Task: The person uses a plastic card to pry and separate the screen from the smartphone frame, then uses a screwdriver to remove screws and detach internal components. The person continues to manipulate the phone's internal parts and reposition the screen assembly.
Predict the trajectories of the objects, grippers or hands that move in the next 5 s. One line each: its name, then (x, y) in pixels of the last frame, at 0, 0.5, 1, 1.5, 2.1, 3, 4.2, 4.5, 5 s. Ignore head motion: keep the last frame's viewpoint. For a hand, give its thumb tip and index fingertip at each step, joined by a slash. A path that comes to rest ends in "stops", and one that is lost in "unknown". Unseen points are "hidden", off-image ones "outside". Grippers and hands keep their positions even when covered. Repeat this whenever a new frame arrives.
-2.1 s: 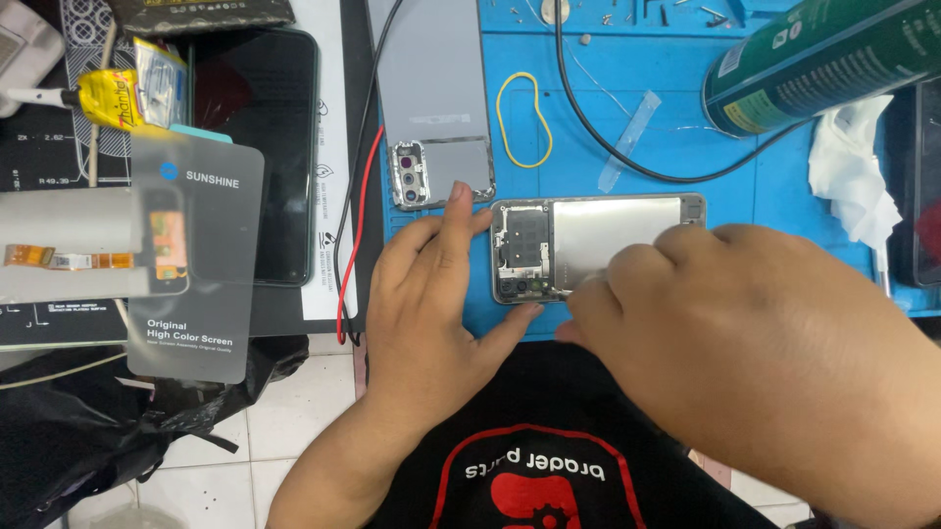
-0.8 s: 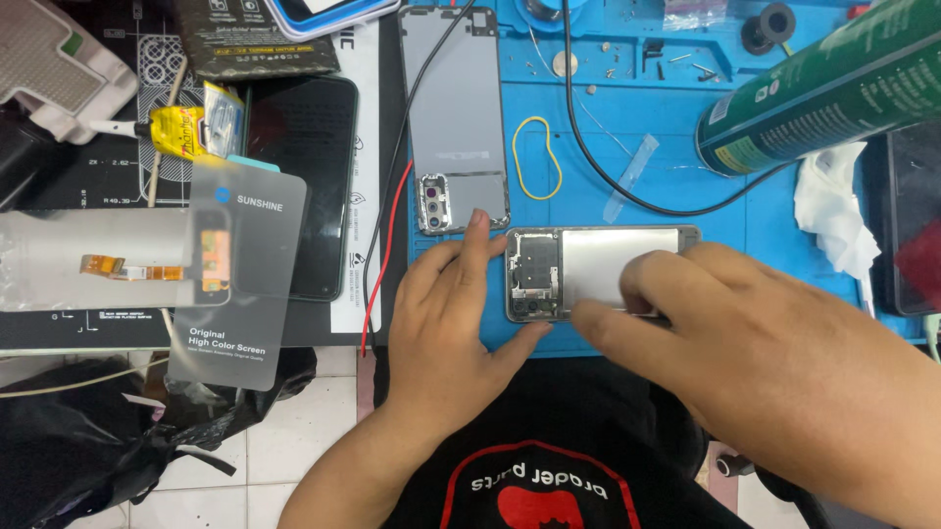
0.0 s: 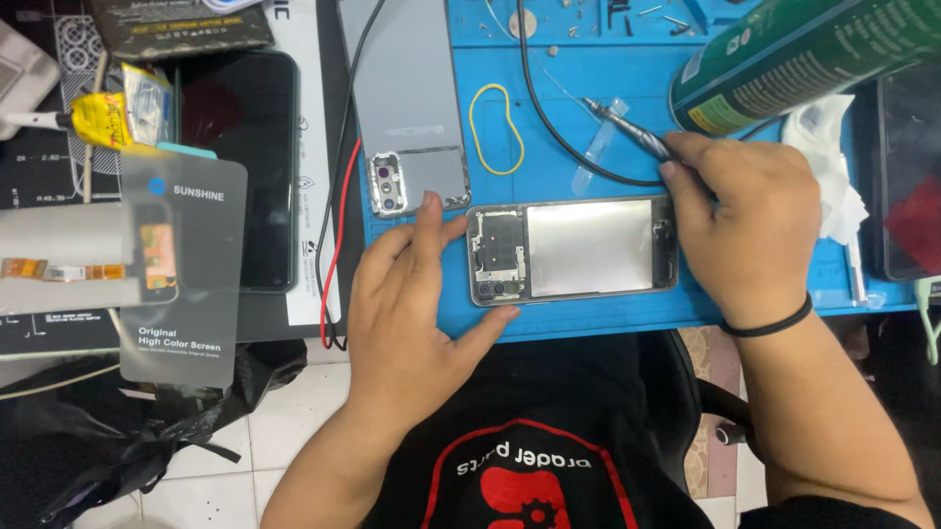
smartphone with back cover removed: (572, 250) (553, 254) (550, 251) (547, 254) (517, 253) (517, 273) (553, 256) (560, 253) (477, 153)
left hand: (509, 309)/(426, 192) (510, 308)/(431, 188) (512, 310)/(434, 192) (514, 309)/(436, 193) (514, 310)/(437, 193) (511, 311)/(438, 194) (510, 312)/(432, 197) (520, 331)/(509, 251) (487, 229)/(470, 178)
right hand: (667, 166)/(668, 145) (534, 282)/(523, 242) (537, 271)/(533, 243) (528, 279)/(518, 239) (554, 290)/(535, 263) (565, 270)/(494, 253) (584, 316)/(542, 200) (577, 320)/(561, 190) (593, 259)/(562, 229)

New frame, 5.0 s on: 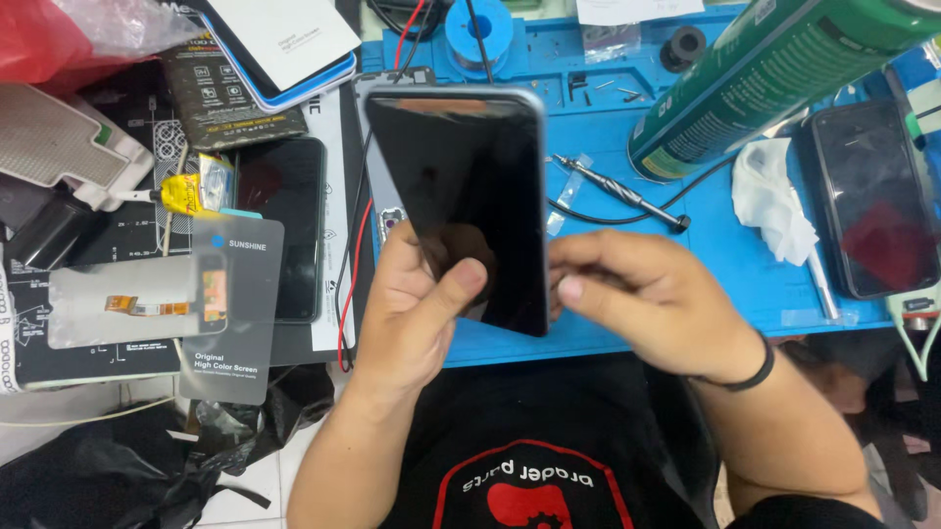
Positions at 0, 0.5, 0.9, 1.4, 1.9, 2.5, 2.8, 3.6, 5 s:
smartphone with back cover removed: (468, 206) (443, 214) (440, 252) (460, 246) (462, 247) (434, 234) (429, 210) (402, 245) (454, 251)
SIM card tray: hidden hidden hidden hidden hidden hidden (517, 280) (468, 130) hidden
left hand: (477, 267)/(463, 226) (444, 271)/(429, 228) (446, 299)/(426, 260) (459, 292)/(441, 251) (466, 297)/(442, 254) (442, 272)/(418, 244) (431, 237)/(410, 213) (403, 280)/(385, 251) (490, 315)/(445, 262)
right hand: (573, 290)/(546, 266) (536, 335)/(522, 307) (521, 364)/(515, 335) (530, 362)/(525, 342) (536, 355)/(532, 335) (523, 315)/(512, 300) (538, 279)/(515, 273) (488, 113)/(489, 111) (533, 361)/(532, 336)

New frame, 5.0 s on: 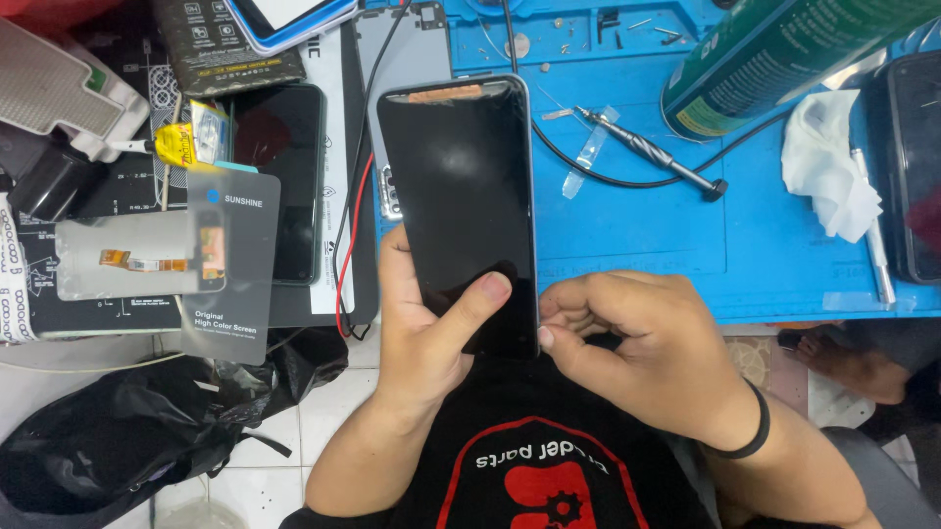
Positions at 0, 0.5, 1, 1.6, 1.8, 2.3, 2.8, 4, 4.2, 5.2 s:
smartphone with back cover removed: (463, 213) (502, 226) (537, 196) (549, 232) (552, 239) (560, 250) (562, 248) (499, 220) (467, 234) (456, 247)
left hand: (499, 283)/(453, 224) (519, 302)/(479, 231) (546, 283)/(476, 115) (568, 302)/(512, 150) (571, 309)/(517, 158) (581, 316)/(526, 174) (597, 321)/(540, 184) (482, 327)/(542, 134) (388, 263)/(521, 125) (366, 234)/(535, 171)
right hand: (543, 333)/(542, 306) (563, 313)/(550, 253) (564, 264)/(594, 224) (627, 267)/(655, 216) (623, 277)/(649, 225) (637, 290)/(660, 237) (653, 281)/(664, 238) (595, 329)/(589, 226) (536, 301)/(533, 228) (493, 327)/(487, 273)

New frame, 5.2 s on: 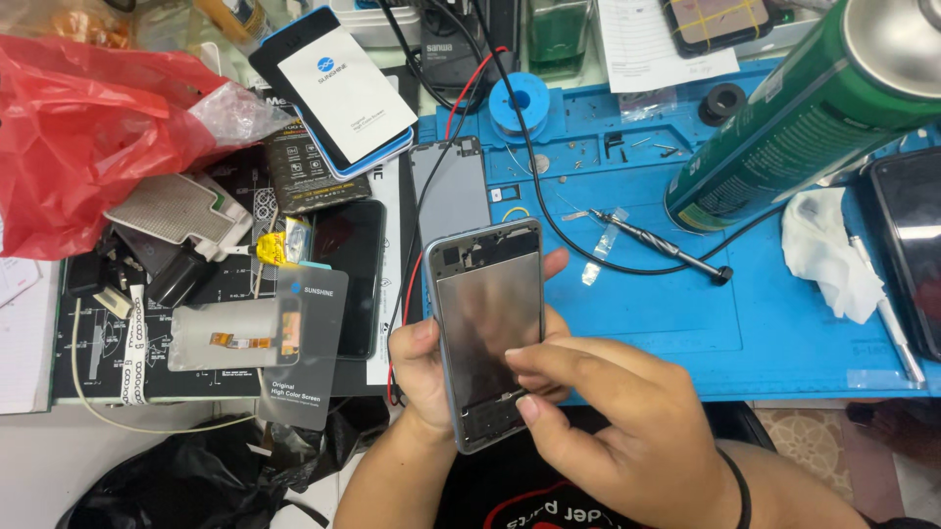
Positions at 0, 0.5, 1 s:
smartphone with back cover removed: (493, 332) (511, 288) (536, 292)
left hand: (419, 324)/(560, 264) (546, 321)/(493, 240) (571, 336)/(508, 230)
right hand: (526, 403)/(520, 355) (566, 338)/(563, 297) (595, 336)/(606, 268)

